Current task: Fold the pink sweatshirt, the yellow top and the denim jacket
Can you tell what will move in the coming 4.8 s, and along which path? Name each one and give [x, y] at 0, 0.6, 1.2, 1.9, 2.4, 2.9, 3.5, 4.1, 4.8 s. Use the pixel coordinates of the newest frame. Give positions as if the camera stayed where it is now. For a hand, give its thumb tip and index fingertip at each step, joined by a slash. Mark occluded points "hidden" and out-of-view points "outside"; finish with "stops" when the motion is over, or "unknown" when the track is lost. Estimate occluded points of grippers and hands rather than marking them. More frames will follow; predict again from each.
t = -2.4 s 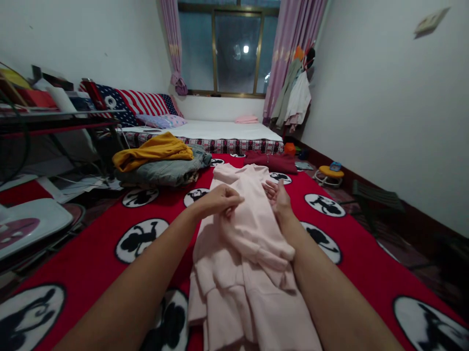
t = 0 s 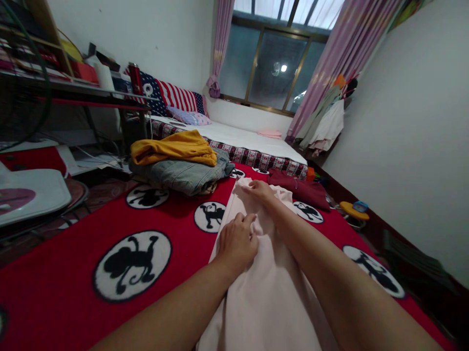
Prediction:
pink sweatshirt: [262, 263] [266, 263] [258, 271] [267, 282] [262, 276] [266, 266] [263, 273] [260, 266] [262, 278]
left hand: [251, 233]/[256, 217] [257, 230]/[252, 207] [242, 228]/[255, 224] [248, 226]/[249, 218] [254, 224]/[254, 212] [249, 227]/[261, 212] [250, 226]/[256, 216] [239, 222]/[246, 214] [229, 243]/[235, 231]
right hand: [245, 184]/[250, 187] [242, 186]/[241, 187] [244, 191]/[241, 184] [280, 214]/[285, 218] [281, 200]/[286, 200] [285, 202]/[284, 196] [283, 202]/[277, 190] [269, 201]/[263, 195] [323, 300]/[302, 271]

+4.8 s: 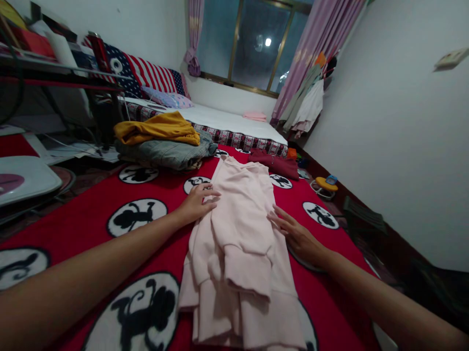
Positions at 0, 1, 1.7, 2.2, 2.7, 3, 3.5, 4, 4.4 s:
pink sweatshirt: [240, 224] [251, 179] [246, 187] [247, 186] [244, 192] [242, 191] [249, 179] [241, 199] [237, 197]
right hand: [281, 231]/[268, 216] [278, 187]/[277, 188] [263, 188]/[268, 182] [260, 187]/[260, 176] [253, 172]/[260, 168] [261, 172]/[274, 173] [272, 169]/[278, 167] [285, 200]/[276, 191] [255, 191]/[252, 182]

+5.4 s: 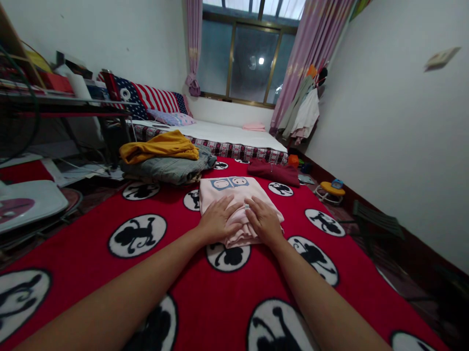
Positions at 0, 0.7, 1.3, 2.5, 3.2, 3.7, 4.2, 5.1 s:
pink sweatshirt: [237, 207] [237, 208] [239, 208] hidden [273, 165] stops
yellow top: [160, 147] [160, 147] [160, 147] [160, 147] [160, 147] [160, 147] [179, 128] [247, 197]
right hand: [247, 211]/[245, 200] [264, 206]/[267, 204] [232, 189]/[226, 176] unknown

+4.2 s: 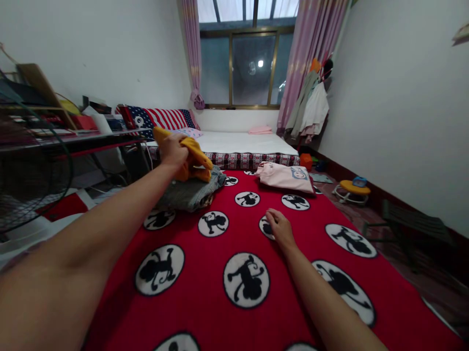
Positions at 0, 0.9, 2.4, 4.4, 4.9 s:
yellow top: [188, 158] [260, 218] [268, 263] [249, 275] [260, 305]
left hand: [189, 150]/[193, 146] [238, 231]/[233, 211] [235, 236]/[242, 231] unknown
right hand: [268, 213]/[266, 211] [289, 220]/[300, 214] [299, 222]/[295, 228] outside/[319, 269] [344, 316]/[335, 305]

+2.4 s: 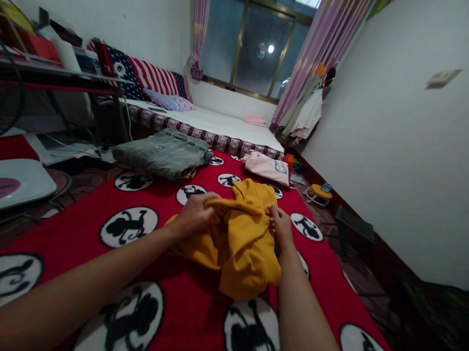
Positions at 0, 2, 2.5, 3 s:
yellow top: [238, 234] [219, 242] [224, 266] [234, 192]
right hand: [272, 204]/[267, 211] [287, 298]/[279, 240] [289, 272]/[284, 266] [286, 189]/[293, 174]

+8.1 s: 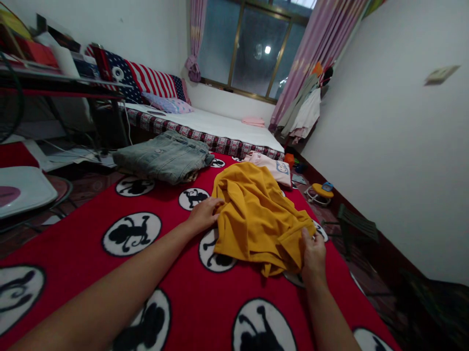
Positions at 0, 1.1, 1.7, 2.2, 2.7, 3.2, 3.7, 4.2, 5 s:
yellow top: [254, 216] [245, 211] [246, 210] [236, 213] [226, 251] [223, 247] [225, 246] [226, 246] [229, 232]
left hand: [220, 214]/[224, 205] [180, 189]/[180, 184] [227, 230]/[229, 221] [180, 199]/[180, 195] [155, 251]/[153, 246] [200, 193]/[197, 185] [193, 187]/[193, 182] [214, 191]/[207, 180] [205, 235]/[213, 229]
right hand: [301, 227]/[304, 226] [285, 233]/[297, 224] [278, 236]/[287, 223] [297, 243]/[295, 225] [302, 272]/[299, 273] [286, 208]/[295, 199] [301, 223]/[296, 215] [269, 207]/[277, 199] [272, 230]/[263, 223]

